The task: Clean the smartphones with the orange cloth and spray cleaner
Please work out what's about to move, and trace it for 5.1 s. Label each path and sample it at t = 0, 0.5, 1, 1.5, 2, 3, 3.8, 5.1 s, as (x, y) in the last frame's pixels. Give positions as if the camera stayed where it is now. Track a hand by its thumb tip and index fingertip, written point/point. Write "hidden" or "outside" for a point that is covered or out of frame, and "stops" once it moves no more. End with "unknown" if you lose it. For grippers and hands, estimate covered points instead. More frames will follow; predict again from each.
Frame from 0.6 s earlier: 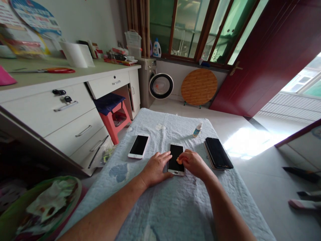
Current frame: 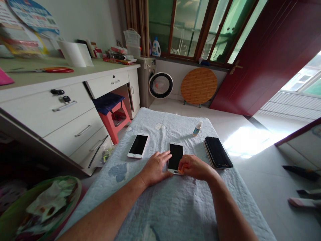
small orange cloth: (181, 170) (182, 172) (178, 163) (178, 155) (170, 161) (172, 165) (180, 161) (171, 163)
right hand: (186, 170)/(179, 173) (188, 172)/(181, 177) (181, 164)/(176, 165) (181, 157)/(175, 155) (173, 164)/(169, 168) (176, 167)/(171, 170) (183, 161)/(179, 163) (175, 164)/(171, 167)

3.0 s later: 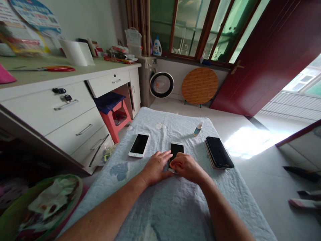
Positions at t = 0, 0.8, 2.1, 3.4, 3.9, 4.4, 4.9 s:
small orange cloth: (173, 165) (181, 161) (172, 162) (173, 158) (172, 148) stops
right hand: (177, 167)/(172, 169) (184, 161)/(180, 163) (176, 163)/(172, 167) (176, 157)/(171, 160) (175, 148)/(171, 150) (174, 144)/(171, 145) (172, 146)/(171, 148)

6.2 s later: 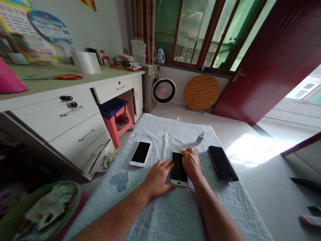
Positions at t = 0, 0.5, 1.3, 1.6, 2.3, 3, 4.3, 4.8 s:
small orange cloth: (183, 151) (171, 151) (183, 151) (182, 154) (181, 153) (179, 151) (170, 151) (180, 151)
right hand: (185, 155)/(180, 152) (174, 155)/(169, 150) (187, 157)/(182, 152) (185, 158)/(179, 156) (185, 158)/(179, 154) (183, 156)/(177, 151) (175, 157)/(167, 153) (184, 158)/(178, 152)

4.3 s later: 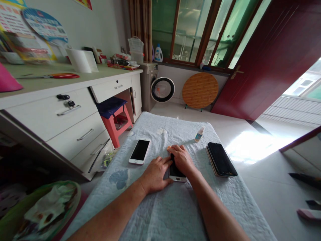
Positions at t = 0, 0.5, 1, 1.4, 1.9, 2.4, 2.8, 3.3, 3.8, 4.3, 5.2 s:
small orange cloth: (169, 149) (179, 148) (176, 155) (177, 151) (176, 150) (172, 157) (172, 169) (177, 159) (182, 155) (175, 165) (182, 165)
right hand: (174, 154)/(167, 150) (184, 155)/(177, 149) (180, 157)/(176, 160) (182, 157)/(175, 152) (182, 158)/(174, 151) (178, 161)/(171, 162) (178, 169)/(173, 176) (184, 164)/(174, 162) (188, 161)/(179, 157) (182, 169)/(174, 169) (187, 167)/(182, 170)

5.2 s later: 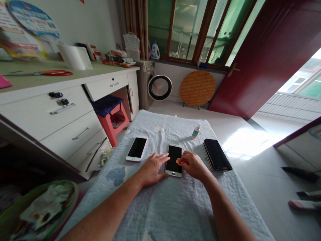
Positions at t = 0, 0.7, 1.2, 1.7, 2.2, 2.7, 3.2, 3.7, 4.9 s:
small orange cloth: (179, 161) (179, 155) (178, 148) (178, 153) (179, 155) (180, 158) (179, 171) (178, 165) (176, 152)
right hand: (184, 163)/(179, 166) (184, 158)/(177, 156) (183, 152)/(176, 148) (183, 157)/(176, 154) (184, 157)/(177, 156) (184, 159)/(180, 161) (183, 170)/(179, 174) (184, 163)/(178, 165) (180, 155)/(175, 156)

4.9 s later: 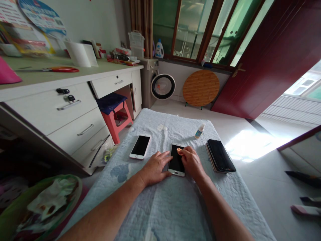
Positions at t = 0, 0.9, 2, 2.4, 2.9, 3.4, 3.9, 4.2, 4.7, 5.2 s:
small orange cloth: (180, 151) (175, 147) (179, 146) (172, 149) (174, 159) (173, 168) (180, 155) (183, 154) (182, 162) (184, 151)
left hand: (171, 174)/(174, 158) (178, 183)/(178, 164) (178, 181)/(178, 166) (178, 181)/(178, 166) (179, 180)/(176, 159) (177, 181)/(176, 160) (179, 181)/(177, 158) (179, 181)/(177, 159) stops
right hand: (183, 154)/(178, 155) (182, 153)/(173, 147) (183, 151)/(176, 145) (177, 154)/(169, 150) (181, 163)/(172, 163) (178, 168)/(175, 176) (186, 158)/(179, 157) (188, 157)/(183, 159) (187, 161)/(182, 165) (189, 156)/(184, 154)

